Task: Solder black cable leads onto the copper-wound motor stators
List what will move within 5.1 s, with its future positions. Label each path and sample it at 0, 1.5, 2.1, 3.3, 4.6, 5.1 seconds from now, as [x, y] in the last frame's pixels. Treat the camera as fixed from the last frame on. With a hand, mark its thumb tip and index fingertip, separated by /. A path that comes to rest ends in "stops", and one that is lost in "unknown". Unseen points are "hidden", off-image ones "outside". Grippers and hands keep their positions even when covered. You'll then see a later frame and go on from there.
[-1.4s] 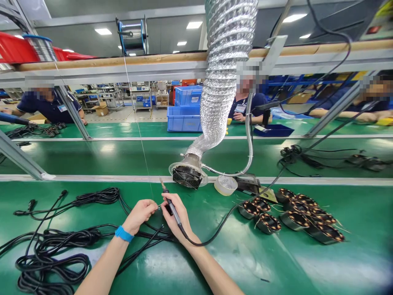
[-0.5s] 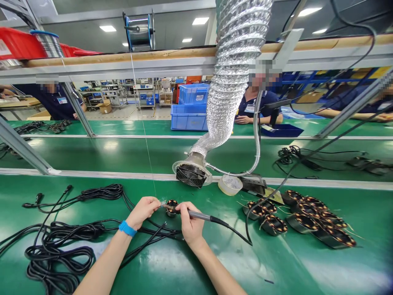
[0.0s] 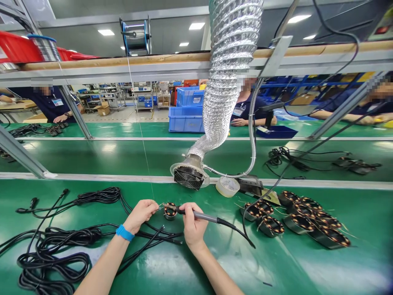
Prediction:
soldering iron: [196, 215] [172, 212] [169, 219] [175, 212] [190, 232] [194, 227]
right hand: [187, 204]/[180, 210] [167, 210]/[161, 199] [166, 217]/[158, 206] [167, 211]/[165, 200] [181, 223]/[174, 226] [187, 218]/[179, 220]

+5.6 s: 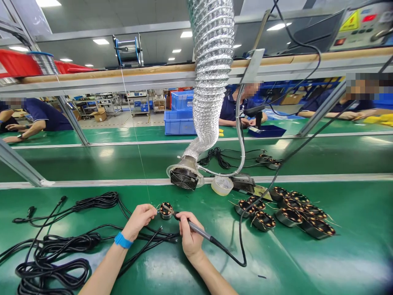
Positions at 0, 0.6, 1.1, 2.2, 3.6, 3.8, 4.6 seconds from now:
soldering iron: [191, 225] [172, 210] [176, 212] [171, 216] [185, 221] [208, 232] [317, 247]
copper-wound motor stator: [166, 211] [165, 209] [170, 212] [165, 214] [163, 195] stops
left hand: [159, 210]/[155, 215] [161, 212]/[155, 213] [161, 211]/[155, 216] [162, 207]/[161, 214] [160, 186]/[158, 193] [155, 190]/[151, 193] [153, 240]/[152, 248]
right hand: [183, 216]/[175, 217] [166, 214]/[163, 195] [169, 219]/[166, 199] [167, 215]/[160, 202] [180, 213]/[174, 206] [199, 222]/[194, 212] [290, 227]/[292, 212]

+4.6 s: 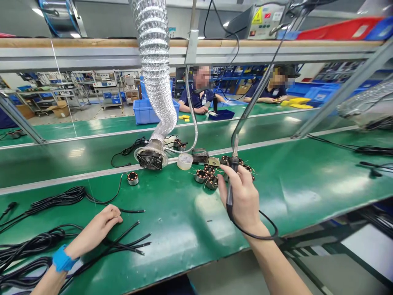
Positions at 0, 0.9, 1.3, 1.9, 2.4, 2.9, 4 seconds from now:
soldering iron: [232, 185] [171, 194] [147, 198] [149, 196] [149, 197] [150, 195] [153, 194]
copper-wound motor stator: [201, 176] [168, 194] [141, 198] [142, 198] [142, 200] [142, 197] [147, 197]
bundled black cable: [61, 198] [59, 199] [55, 201] [73, 192] [64, 196] [60, 196] [55, 198]
left hand: [121, 217]/[121, 226] [136, 195]/[135, 203] [135, 196]/[134, 201] [136, 195]/[132, 201] [138, 189]/[138, 197] [137, 206]/[134, 211] [139, 213]/[138, 215]
right hand: [219, 177]/[219, 166] [169, 196]/[161, 189] [141, 203]/[136, 194] [138, 205]/[139, 191] [142, 203]/[139, 194] [143, 202]/[140, 192] [146, 198]/[142, 189]

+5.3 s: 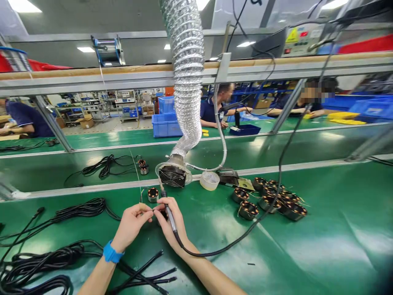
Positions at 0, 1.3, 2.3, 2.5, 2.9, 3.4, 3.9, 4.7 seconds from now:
soldering iron: [169, 213] [162, 213] [169, 215] [180, 212] [182, 220] [187, 218] [186, 219] [163, 215]
right hand: [157, 211]/[157, 204] [152, 217]/[149, 206] [161, 210]/[155, 201] [171, 203]/[165, 200] [170, 213]/[164, 219] [174, 210]/[167, 216] [173, 211]/[167, 217] [157, 211]/[149, 201]

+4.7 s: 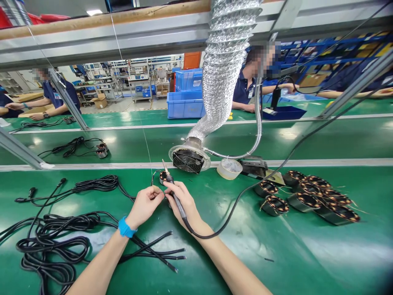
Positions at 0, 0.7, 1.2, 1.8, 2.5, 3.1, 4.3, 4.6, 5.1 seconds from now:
soldering iron: [176, 198] [183, 201] [201, 209] [208, 208] [189, 207] [174, 203] [197, 214] [202, 213] [205, 213]
right hand: [170, 194]/[162, 183] [175, 193]/[169, 186] [187, 196]/[178, 205] [193, 193]/[183, 201] [177, 195]/[171, 192] [170, 197]/[159, 188] [184, 200]/[177, 208] [188, 199]/[179, 205] [191, 198]/[182, 205]

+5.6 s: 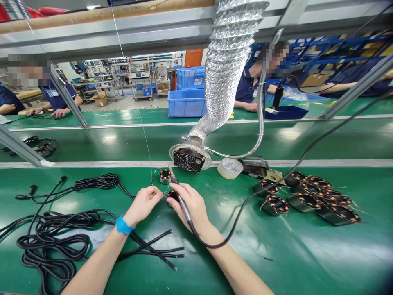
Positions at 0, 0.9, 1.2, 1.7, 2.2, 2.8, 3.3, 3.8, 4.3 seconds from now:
soldering iron: [182, 203] [179, 197] [175, 203] [175, 202] [199, 202] [198, 207] [182, 187] [175, 198] [185, 205]
copper-wound motor stator: [165, 176] [165, 176] [165, 176] [165, 176] [165, 176] [159, 156] [157, 142] [146, 141] [146, 141]
copper-wound motor stator: [173, 197] [173, 197] [170, 200] [169, 197] [168, 195] [162, 159] [164, 146] [154, 146] [154, 146]
bundled black cable: [98, 183] [98, 184] [95, 186] [99, 187] [104, 188] [107, 185] [145, 169] [129, 162] [111, 155]
left hand: [166, 192]/[161, 199] [170, 196]/[163, 198] [169, 198]/[162, 202] [161, 186]/[160, 191] [168, 200]/[167, 187] [164, 161]/[161, 155] [160, 141]/[154, 136] unknown
right hand: [170, 196]/[169, 185] [171, 201]/[166, 183] [171, 199]/[162, 189] [173, 197]/[166, 186] [194, 193]/[191, 181] [196, 198]/[190, 187] [180, 195]/[176, 184] [173, 201]/[166, 191] [188, 202]/[176, 194]

